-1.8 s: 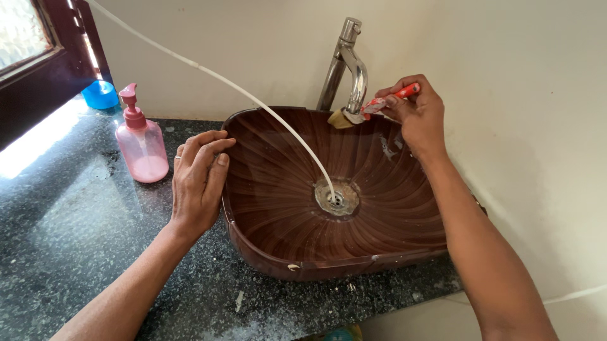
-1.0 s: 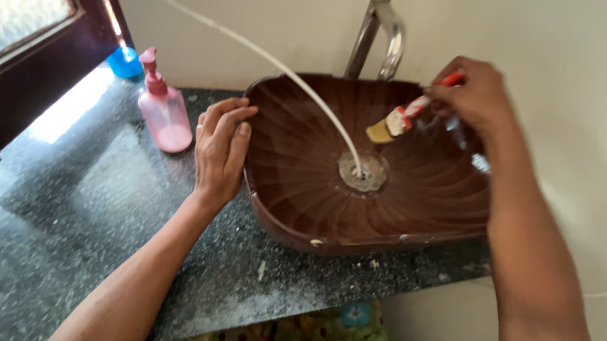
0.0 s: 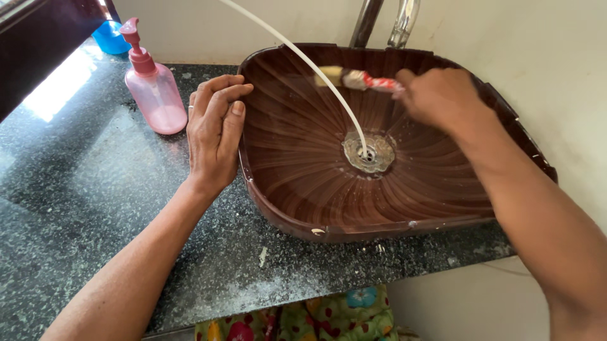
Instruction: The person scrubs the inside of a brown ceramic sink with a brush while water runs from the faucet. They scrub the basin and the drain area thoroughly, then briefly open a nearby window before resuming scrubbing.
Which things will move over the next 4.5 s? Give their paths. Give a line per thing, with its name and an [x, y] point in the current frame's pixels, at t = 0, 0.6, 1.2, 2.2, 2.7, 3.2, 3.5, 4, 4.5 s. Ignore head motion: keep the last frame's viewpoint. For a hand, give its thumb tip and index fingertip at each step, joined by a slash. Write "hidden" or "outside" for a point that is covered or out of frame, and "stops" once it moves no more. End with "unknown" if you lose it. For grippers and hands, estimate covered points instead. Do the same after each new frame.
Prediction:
red-handled paintbrush: [374, 83] [342, 88] [363, 77] [399, 70] [427, 69] [385, 85] [455, 87] [444, 95] [485, 72]
right hand: [394, 94]/[409, 87] [364, 99]/[370, 83] [379, 85]/[390, 79] [414, 70]/[422, 71] [442, 72]/[451, 75] [410, 89]/[416, 90] [452, 90]/[480, 92] [441, 99]/[468, 99] [491, 74]/[508, 66]

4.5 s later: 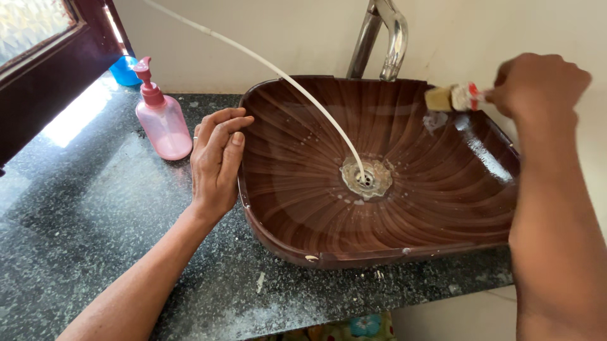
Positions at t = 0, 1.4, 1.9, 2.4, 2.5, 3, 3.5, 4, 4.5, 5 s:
red-handled paintbrush: [479, 97] [357, 105] [314, 111] [416, 107] [442, 96] [422, 93] [430, 132] [429, 137] [507, 158] [522, 150]
right hand: [485, 98]/[501, 91] [373, 107]/[368, 95] [351, 114]/[323, 102] [437, 103]/[429, 96] [461, 96]/[454, 91] [450, 97]/[443, 91] [455, 130]/[456, 120] [462, 135]/[451, 125] [547, 139]/[533, 136] [552, 124]/[544, 129]

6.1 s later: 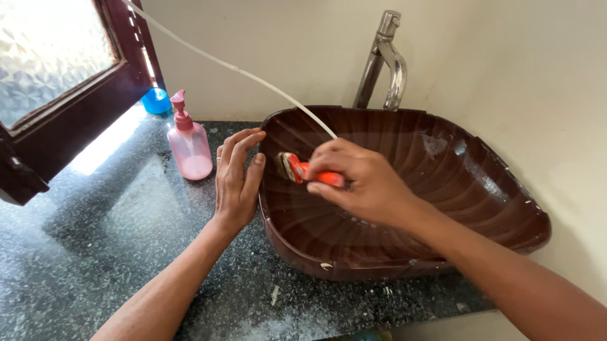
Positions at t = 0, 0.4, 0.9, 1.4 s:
red-handled paintbrush: [305, 170] [296, 153] [310, 158] [318, 168]
right hand: [313, 190]/[313, 178] [298, 133]/[298, 128] [312, 123]/[313, 123] [306, 132]/[310, 130]

